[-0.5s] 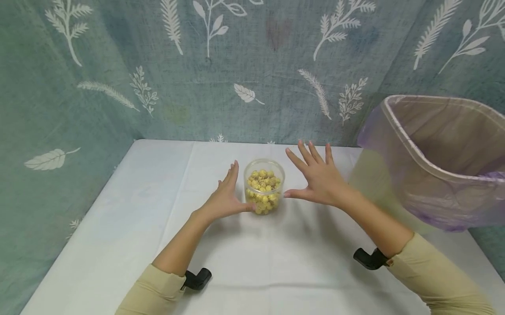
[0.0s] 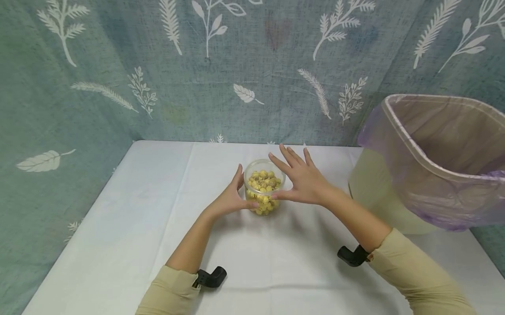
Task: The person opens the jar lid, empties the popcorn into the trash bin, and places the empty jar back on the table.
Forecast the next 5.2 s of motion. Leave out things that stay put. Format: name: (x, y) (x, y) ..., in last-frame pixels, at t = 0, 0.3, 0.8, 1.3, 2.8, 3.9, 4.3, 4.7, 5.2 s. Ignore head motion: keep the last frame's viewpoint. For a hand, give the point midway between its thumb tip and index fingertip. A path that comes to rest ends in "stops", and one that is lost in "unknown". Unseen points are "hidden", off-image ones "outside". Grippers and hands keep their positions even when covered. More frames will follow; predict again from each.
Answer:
clear plastic popcorn jar: (264, 192) (264, 193) (262, 193) (264, 191) (274, 180) stops
clear round jar lid: (264, 176) (264, 176) (264, 176) (269, 178) (306, 169) (308, 172) stops
left hand: (242, 182) (249, 189) (249, 192) (247, 191) (252, 190) stops
right hand: (260, 175) (255, 177) (251, 181) (257, 182) (295, 168) (293, 170) (293, 169) (297, 171) (296, 174)

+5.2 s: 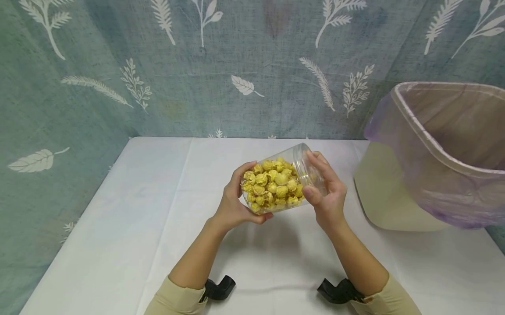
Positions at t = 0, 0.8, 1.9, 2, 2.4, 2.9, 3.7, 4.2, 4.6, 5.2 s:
clear round jar lid: (310, 170) (308, 175) (304, 163) (305, 163) (307, 165) (308, 173) (301, 163) (302, 166) (307, 173) (305, 167)
right hand: (297, 170) (296, 178) (295, 161) (293, 161) (294, 163) (300, 181) (292, 168) (293, 170) (302, 184) (299, 177)

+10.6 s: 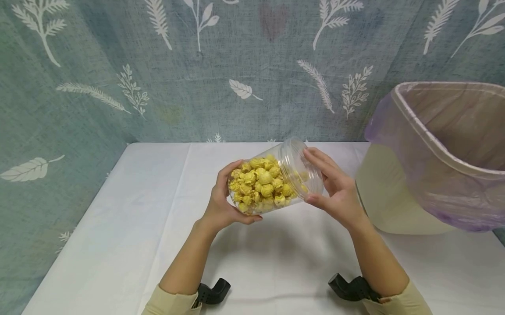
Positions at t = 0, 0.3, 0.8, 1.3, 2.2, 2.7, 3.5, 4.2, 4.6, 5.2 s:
clear plastic popcorn jar: (265, 181) (266, 182) (265, 178) (260, 174) (258, 172) (257, 171) (258, 172) (256, 171) stops
clear round jar lid: (302, 169) (309, 167) (329, 155) (340, 147) (326, 157) (323, 163) (319, 178) (315, 179) stops
left hand: (242, 189) (241, 190) (237, 187) (233, 184) (229, 182) stops
right hand: (296, 174) (302, 176) (321, 163) (327, 151) (314, 161) (309, 167) (305, 177) (303, 179) (305, 169) (309, 160)

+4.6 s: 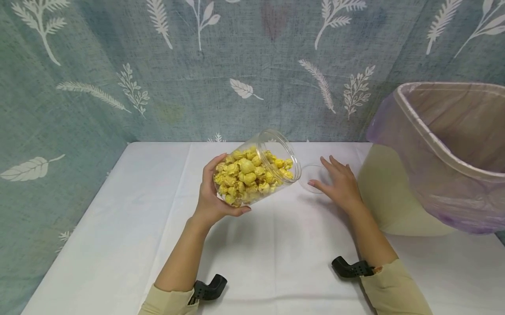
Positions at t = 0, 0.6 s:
right hand: (306, 170) (310, 161)

